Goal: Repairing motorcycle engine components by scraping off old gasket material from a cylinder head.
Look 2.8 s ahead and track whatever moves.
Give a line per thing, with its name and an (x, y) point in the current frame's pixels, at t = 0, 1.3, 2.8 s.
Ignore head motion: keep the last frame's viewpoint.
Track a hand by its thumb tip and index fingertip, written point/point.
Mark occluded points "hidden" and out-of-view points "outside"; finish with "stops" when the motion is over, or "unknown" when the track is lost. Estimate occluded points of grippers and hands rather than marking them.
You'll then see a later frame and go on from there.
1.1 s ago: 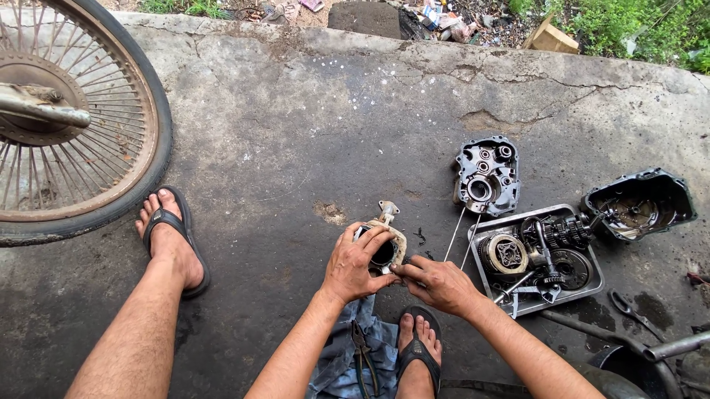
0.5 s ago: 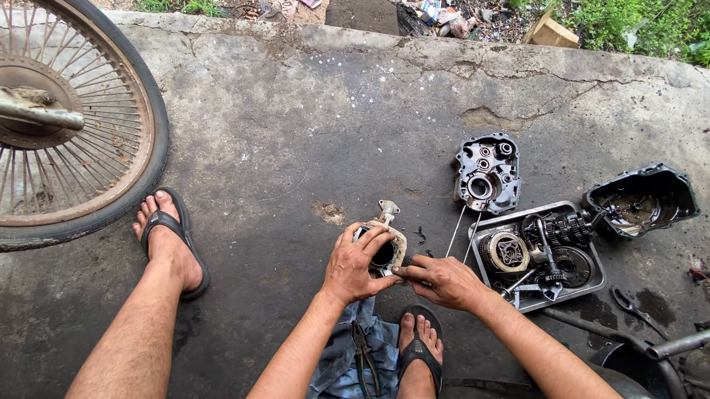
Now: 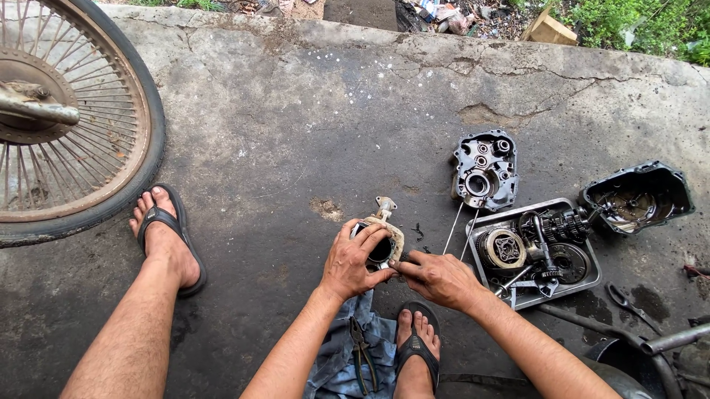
left hand: (396, 275)/(386, 230) (394, 278)/(381, 228) (378, 277)/(373, 228)
right hand: (405, 281)/(392, 262) (405, 287)/(391, 265) (406, 275)/(410, 260)

